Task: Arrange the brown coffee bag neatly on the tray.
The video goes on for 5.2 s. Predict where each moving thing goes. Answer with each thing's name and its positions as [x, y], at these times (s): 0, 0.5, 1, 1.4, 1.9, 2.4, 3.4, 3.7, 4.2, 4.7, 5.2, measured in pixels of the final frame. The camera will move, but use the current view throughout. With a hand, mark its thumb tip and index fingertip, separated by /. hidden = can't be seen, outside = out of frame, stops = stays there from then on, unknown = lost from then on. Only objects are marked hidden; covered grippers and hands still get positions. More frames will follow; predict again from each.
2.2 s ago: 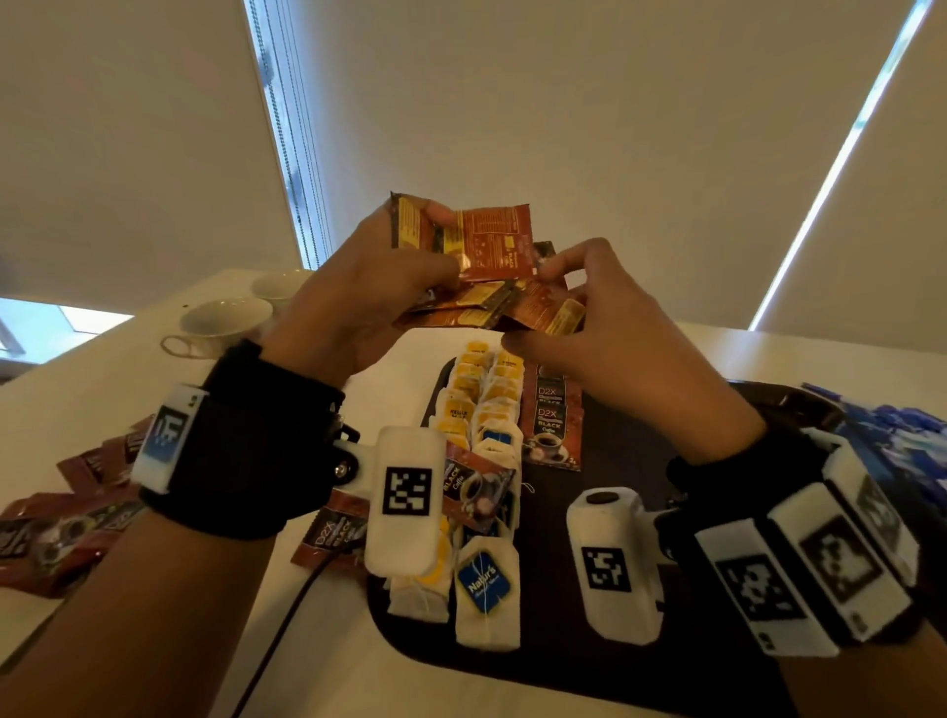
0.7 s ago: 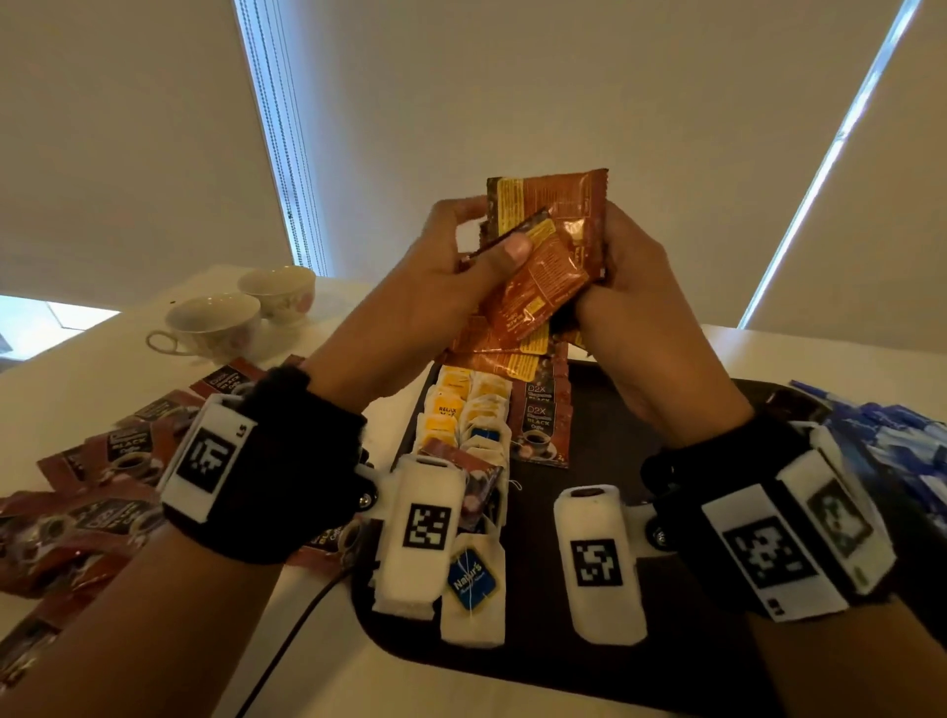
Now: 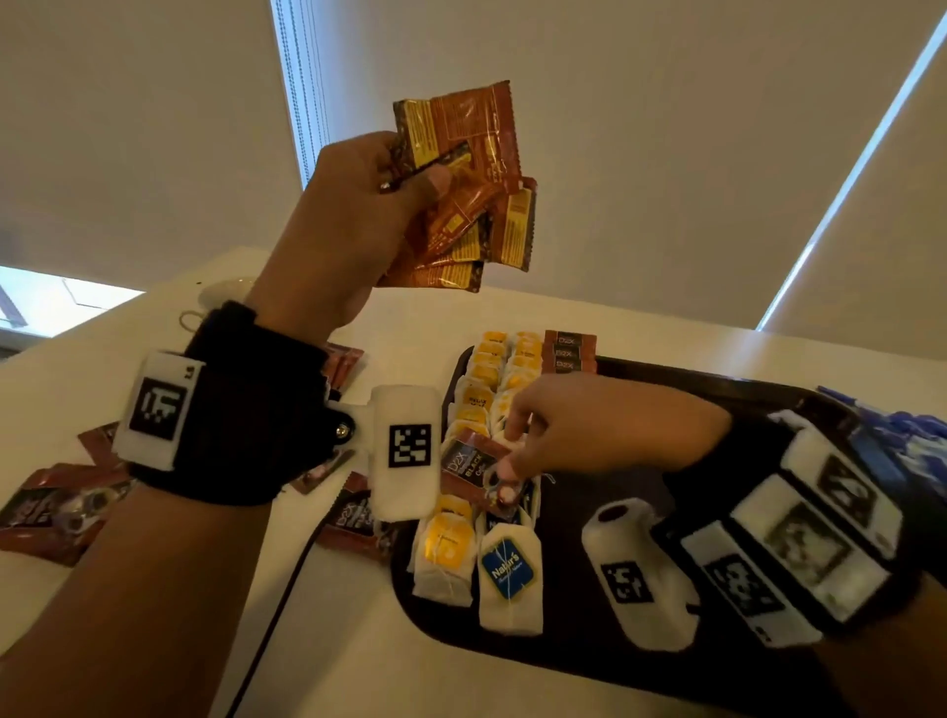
bunch of brown coffee sachets: [462, 185] [452, 169] [470, 181] [470, 181] [508, 232] [533, 253] [527, 266] [510, 256] [501, 247] [505, 253] [510, 270]
brown coffee sachet: [479, 471] [477, 457] [578, 454] [565, 450] [582, 432] stops
brown coffee sachet: hidden hidden hidden hidden hidden hidden [689, 196] [693, 250] [608, 459] [580, 470] [583, 462]
left hand: [448, 159]/[456, 145] [434, 144]/[448, 130] [458, 152]/[463, 135] [459, 150]/[466, 134] [500, 200]/[507, 187] [526, 225]/[535, 222] [499, 200]/[515, 228] [481, 186]/[502, 210] [472, 178]/[496, 197] [477, 181]/[501, 203] [488, 199]/[502, 227]
right hand: [489, 465]/[506, 448] [485, 431]/[501, 430] [621, 452]/[615, 455] [600, 445]/[602, 451] [599, 377]/[608, 375] [507, 339]/[519, 258] [657, 230]/[665, 198] [679, 267]/[677, 255] [607, 435]/[594, 425] [573, 452]/[576, 429] [595, 272]/[584, 252]

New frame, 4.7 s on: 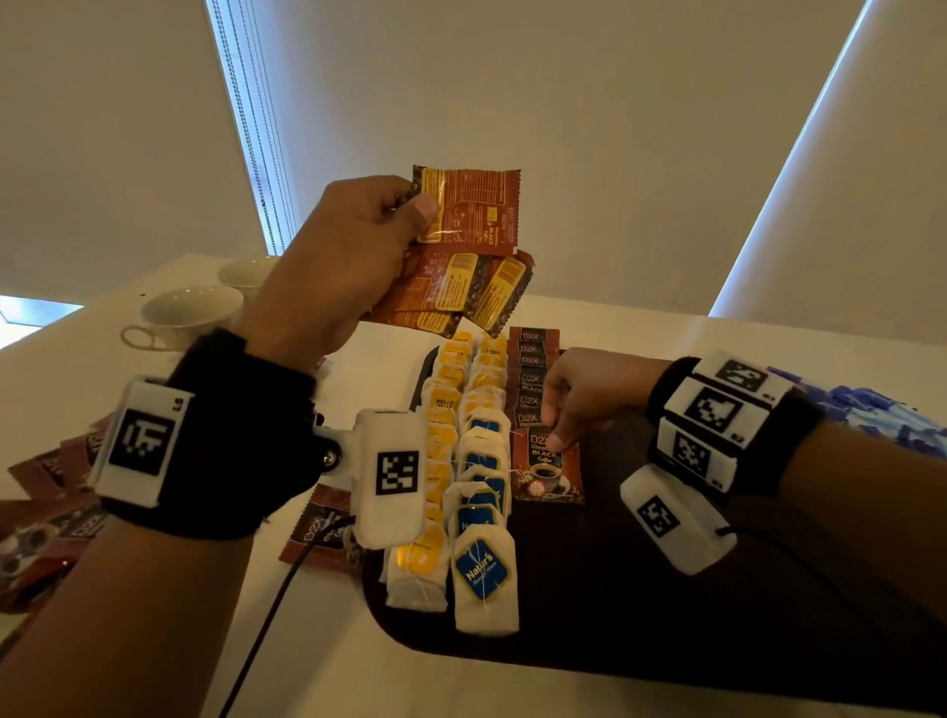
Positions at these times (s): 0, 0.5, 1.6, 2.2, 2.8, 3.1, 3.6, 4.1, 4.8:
bunch of brown coffee sachets: [460, 253] [466, 270] [467, 286] [460, 291] [462, 294] [462, 295] [460, 294] [459, 291] [480, 313]
brown coffee sachet: [546, 465] [536, 444] stops
brown coffee sachet: hidden hidden [586, 324] [602, 445] [561, 473] [550, 492] [545, 474] [546, 483] [549, 484]
left hand: [426, 181]/[453, 203] [440, 200]/[456, 227] [461, 235]/[463, 242] [458, 237]/[457, 241] [460, 243]/[460, 251] [459, 242]/[458, 249] [456, 242]/[459, 248] [456, 238]/[458, 242] [492, 259]/[489, 262]
right hand: [540, 447]/[543, 424] [550, 268]/[538, 250] [582, 346]/[572, 304] [583, 445]/[554, 430] [549, 465]/[543, 430] [532, 464]/[519, 418] [550, 514]/[553, 463] [559, 512]/[546, 481] [504, 324]/[531, 305]

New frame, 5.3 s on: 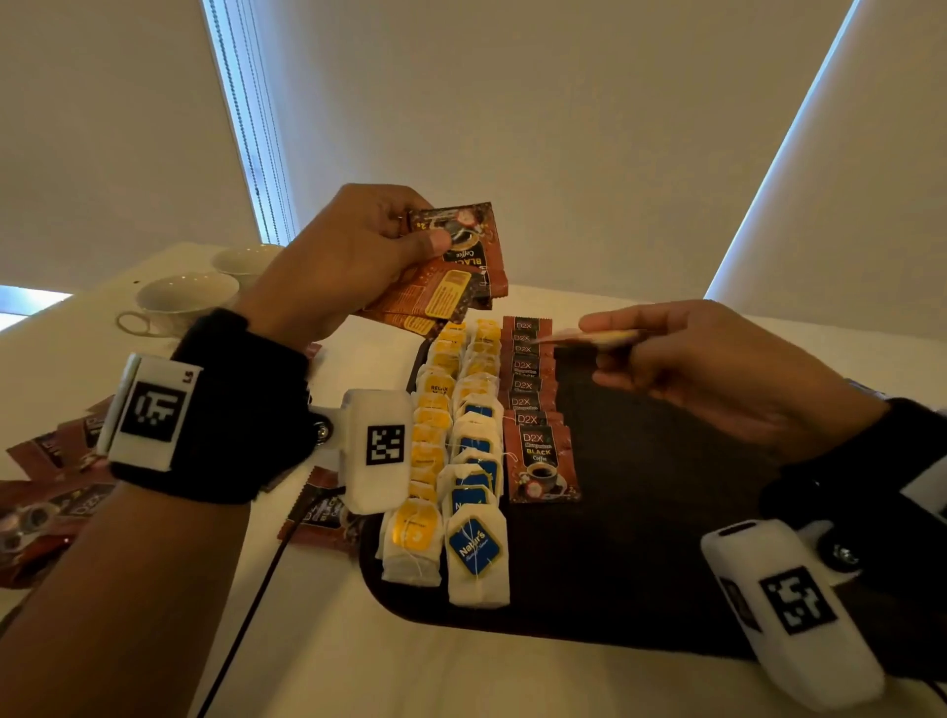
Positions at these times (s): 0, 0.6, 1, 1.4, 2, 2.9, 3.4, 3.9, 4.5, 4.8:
bunch of brown coffee sachets: [447, 266] [440, 268] [444, 268] [457, 278] [464, 285] [466, 291] [482, 268] [479, 245] [489, 245] [486, 227]
brown coffee sachet: [589, 338] [602, 390] [606, 404] [581, 442] [558, 476] [541, 477] stops
brown coffee sachet: hidden hidden hidden hidden hidden hidden hidden [544, 253] [561, 288] [567, 467]
brown coffee sachet: hidden hidden hidden hidden hidden hidden hidden hidden [497, 282] [498, 258]
left hand: [450, 224]/[450, 225] [447, 225]/[447, 227] [448, 226]/[447, 226] [461, 235]/[460, 236] [471, 244]/[472, 243] [472, 244]/[468, 246] [481, 252]/[486, 259] [477, 219]/[502, 220] [499, 252]/[503, 213] [487, 232]/[484, 193]
right hand: [615, 371]/[577, 331] [576, 379]/[563, 363] [575, 374]/[575, 384] [566, 445]/[550, 386] [531, 466]/[522, 417] [500, 411]/[518, 378] [475, 324]/[464, 309] [568, 249]/[562, 262] [602, 277]/[589, 296] [609, 458]/[608, 474]

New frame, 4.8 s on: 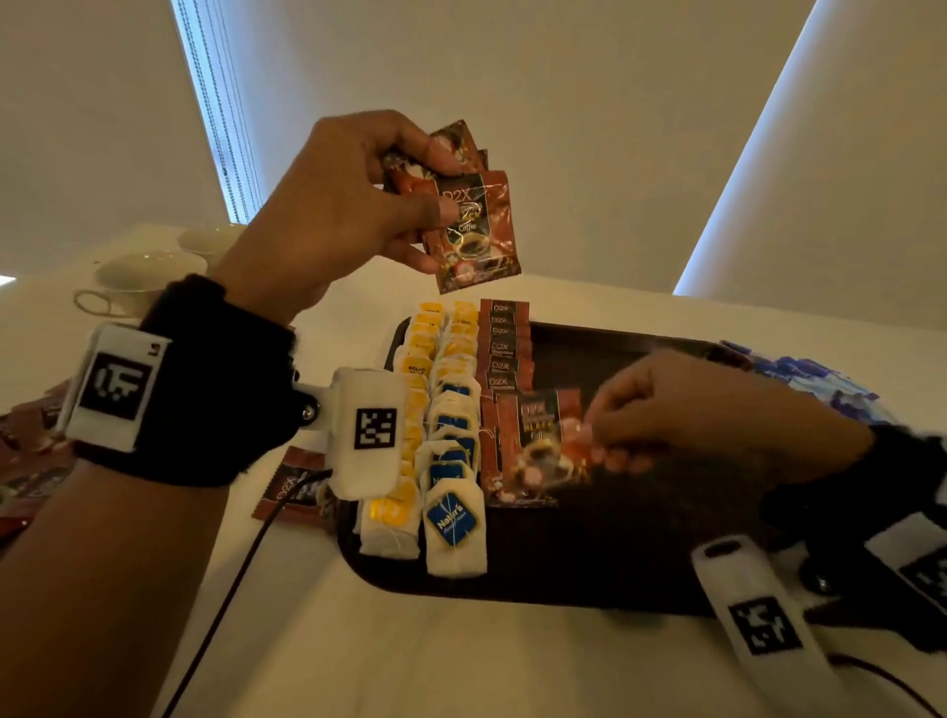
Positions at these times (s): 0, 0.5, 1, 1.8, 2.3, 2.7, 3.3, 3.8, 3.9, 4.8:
bunch of brown coffee sachets: [462, 200] [448, 179] [449, 185] [481, 256] [461, 235] [467, 240] [493, 263] [473, 257] hidden hidden
brown coffee sachet: [542, 438] [520, 492] [518, 465] stops
brown coffee sachet: [473, 231] [462, 210] [463, 216] [541, 359] [531, 528] stops
brown coffee sachet: hidden hidden hidden hidden hidden hidden hidden [535, 245] [564, 264] [562, 272]
brown coffee sachet: hidden hidden hidden hidden hidden hidden hidden hidden [474, 264] [485, 338]
left hand: [462, 205]/[459, 165] [451, 178]/[447, 136] [452, 185]/[445, 141] [491, 248]/[496, 241] [466, 226]/[471, 214] [470, 232]/[476, 219] [482, 257]/[497, 237] [501, 252]/[498, 219] [483, 249]/[496, 219] [525, 270]/[524, 285]
right hand: [582, 430]/[581, 446] [552, 488]/[553, 496] [545, 452]/[544, 454] [570, 364]/[570, 365] [559, 523]/[563, 525] [538, 503]/[558, 509] [556, 322]/[554, 342] [569, 268]/[563, 258] [596, 270]/[579, 262] [576, 293]/[576, 294]

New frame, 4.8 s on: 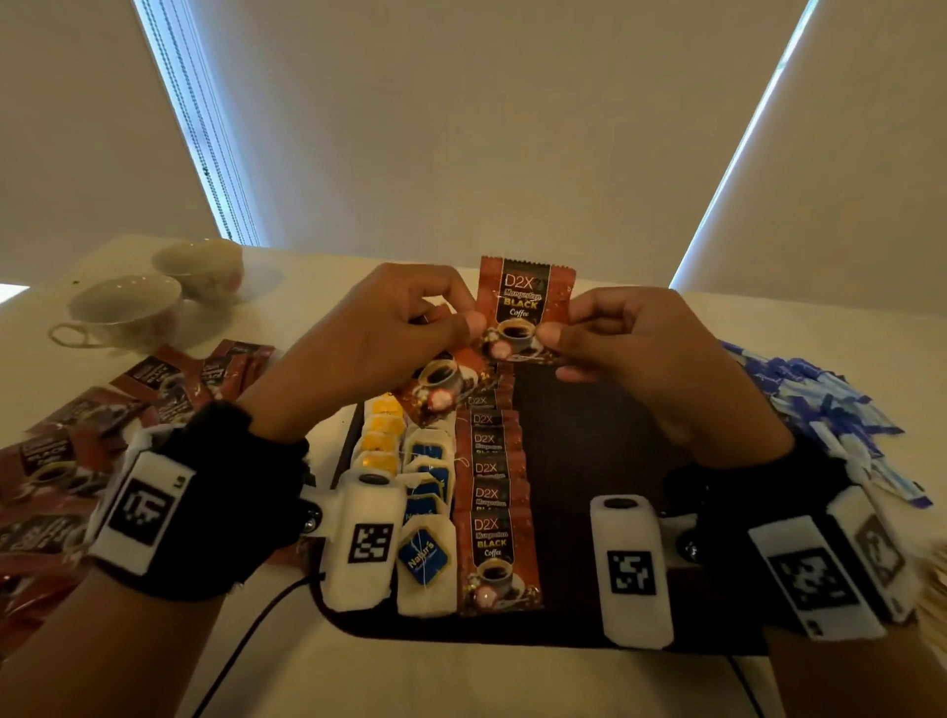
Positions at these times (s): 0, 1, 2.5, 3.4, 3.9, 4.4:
brown coffee sachet: [524, 309] [541, 339] hidden [524, 318] stops
brown coffee sachet: [447, 379] [324, 263] [542, 332] [534, 346] [530, 351] [529, 361]
left hand: [486, 308]/[485, 323] [325, 200]/[341, 177] [402, 252]/[398, 226] [370, 243]/[376, 212] [400, 269]/[404, 237] [411, 272]/[412, 249]
right hand: [540, 328]/[541, 328] [558, 347]/[566, 349] [559, 331]/[565, 327] [552, 350]/[553, 347] [546, 359]/[551, 356] [500, 317]/[498, 308]

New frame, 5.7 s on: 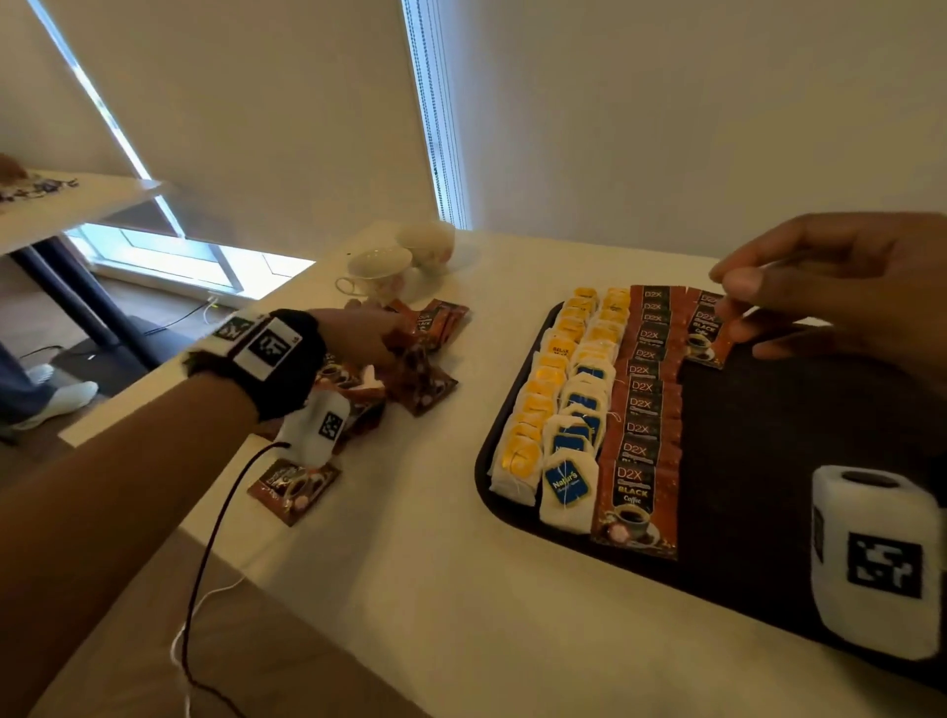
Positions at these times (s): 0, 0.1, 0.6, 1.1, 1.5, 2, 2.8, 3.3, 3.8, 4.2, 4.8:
bunch of brown coffee sachets: [422, 332] [425, 331] [453, 320] [443, 328] [485, 230] [666, 274] [640, 266] [571, 218] [576, 221] [571, 229] [577, 234]
brown coffee sachet: hidden hidden hidden hidden hidden hidden [697, 282] [709, 269] [744, 360] [719, 364] [719, 355]
left hand: [400, 365]/[404, 345] [406, 370]/[412, 318] [432, 358]/[469, 292] [463, 341]/[459, 321] [496, 223]/[495, 211] [688, 279]/[693, 242] [652, 259]/[661, 237] [587, 205]/[589, 189] [588, 209]/[598, 190] [597, 212]/[590, 194] [607, 218]/[597, 203]
right hand: [743, 278]/[712, 273] [771, 286]/[712, 269] [833, 263]/[742, 258] [832, 273]/[737, 267] [725, 244]/[700, 255] [695, 249]/[699, 216] [715, 251]/[697, 246] [729, 244]/[724, 247] [769, 360]/[770, 347] [743, 368]/[740, 357] [741, 354]/[744, 347]

